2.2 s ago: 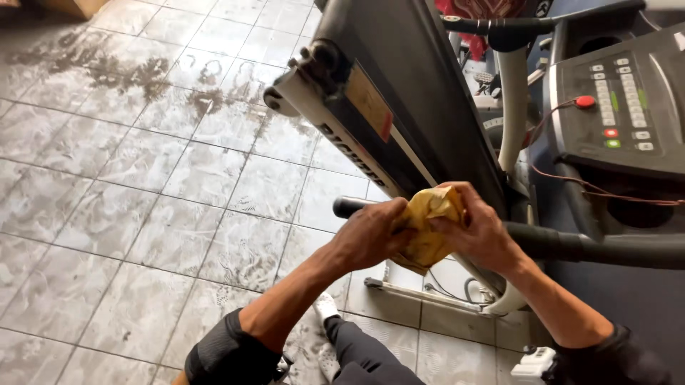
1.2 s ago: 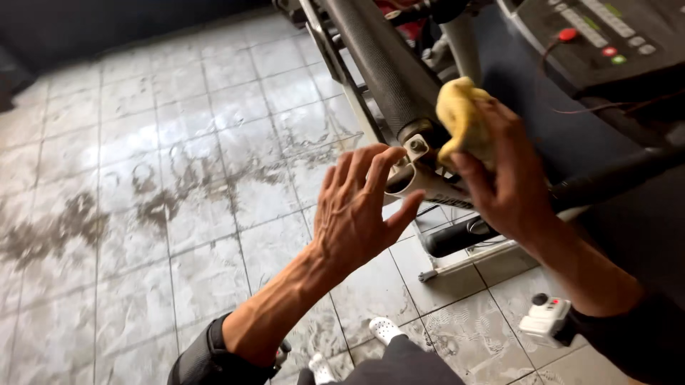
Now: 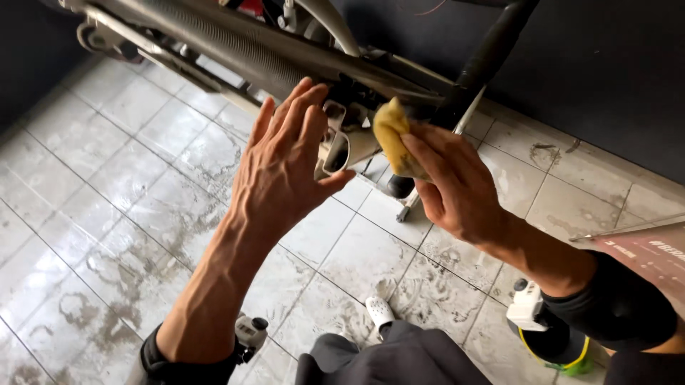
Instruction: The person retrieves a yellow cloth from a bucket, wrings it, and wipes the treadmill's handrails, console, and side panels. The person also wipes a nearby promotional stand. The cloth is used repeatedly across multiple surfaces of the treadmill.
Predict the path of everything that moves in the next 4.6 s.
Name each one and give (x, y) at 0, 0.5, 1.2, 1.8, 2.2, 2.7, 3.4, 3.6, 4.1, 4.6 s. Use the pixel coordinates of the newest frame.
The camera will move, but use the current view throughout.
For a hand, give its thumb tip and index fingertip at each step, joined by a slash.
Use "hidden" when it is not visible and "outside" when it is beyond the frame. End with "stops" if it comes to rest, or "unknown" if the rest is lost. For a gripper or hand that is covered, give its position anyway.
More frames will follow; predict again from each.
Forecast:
yellow cloth: (395, 137) (360, 154) (326, 211) (320, 216) (339, 203) (337, 199) (366, 195) (340, 189) (358, 145) (374, 153)
left hand: (356, 179)/(326, 112) (340, 180)/(319, 110) (333, 157)/(325, 109) (335, 163)/(330, 114) (330, 160)/(327, 116) (329, 169)/(327, 122) (331, 167)/(326, 120) (332, 169)/(325, 124) stops
right hand: (408, 171)/(404, 142) (369, 192)/(356, 163) (318, 238)/(297, 224) (340, 237)/(316, 228) (372, 218)/(351, 194) (345, 192)/(343, 171) (360, 213)/(362, 184) (338, 223)/(341, 190) (364, 192)/(367, 163) (368, 178)/(363, 162)

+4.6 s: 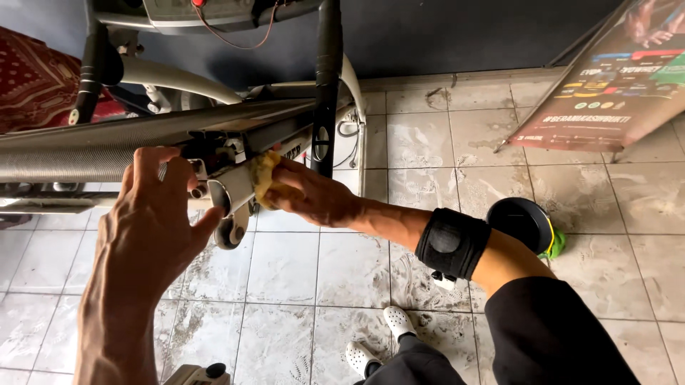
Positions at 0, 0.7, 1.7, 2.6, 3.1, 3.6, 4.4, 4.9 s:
yellow cloth: (264, 176) (234, 130) (289, 123) (258, 96) (270, 93) (197, 110) (167, 126) (192, 113)
left hand: (224, 214)/(191, 177) (227, 202)/(174, 183) (256, 141)/(249, 136) (276, 155)/(185, 135) (277, 138)/(186, 134) (265, 167)/(178, 158) (154, 294)/(146, 284) (72, 226)/(79, 229)
right hand: (269, 200)/(263, 189) (250, 183)/(234, 124) (311, 146)/(288, 120) (280, 117)/(253, 92) (291, 97)/(265, 88) (237, 116)/(193, 108) (208, 127)/(160, 138) (224, 122)/(178, 114)

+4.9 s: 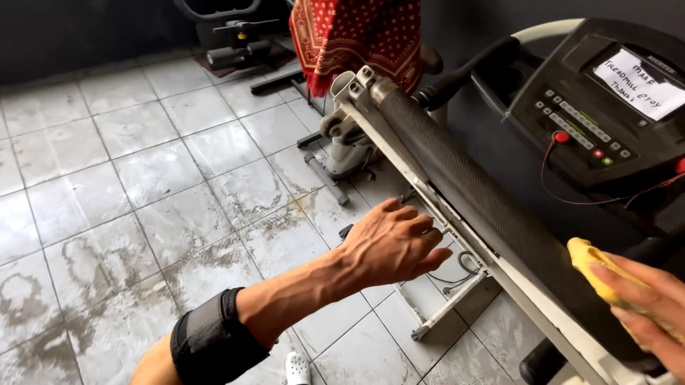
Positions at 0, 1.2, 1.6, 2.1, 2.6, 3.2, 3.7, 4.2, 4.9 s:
yellow cloth: (599, 273) (471, 162) (427, 121) (399, 115) (417, 133) (394, 99) (443, 150) (574, 292) (467, 193)
left hand: (449, 258)/(423, 246) (349, 103)/(347, 83) (336, 98)/(339, 56) unknown
right hand: (617, 307)/(596, 266) (470, 196)/(459, 154) (423, 150)/(416, 111) (392, 128)/(396, 113) (412, 152)/(403, 132) (395, 123)/(382, 106) (436, 203)/(415, 160) (563, 315)/(540, 285) (448, 245)/(435, 213)

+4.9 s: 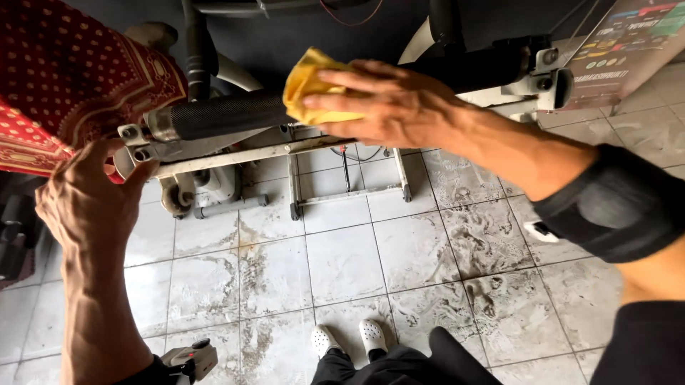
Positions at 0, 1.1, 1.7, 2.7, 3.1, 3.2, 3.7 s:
yellow cloth: (318, 90) (436, 114) (420, 116) (359, 146) (286, 158) (250, 164) (207, 158)
left hand: (156, 169)/(117, 151) (153, 163)/(117, 152) (159, 161)/(125, 147) (167, 151)/(136, 132) (162, 150)/(143, 134) (157, 147)/(142, 133) (146, 147)/(143, 124)
right hand: (354, 134)/(321, 129) (468, 129)/(442, 104) (442, 132)/(423, 104) (334, 132)/(332, 117) (274, 152)/(267, 130) (246, 160)/(233, 136) (223, 171)/(199, 143)

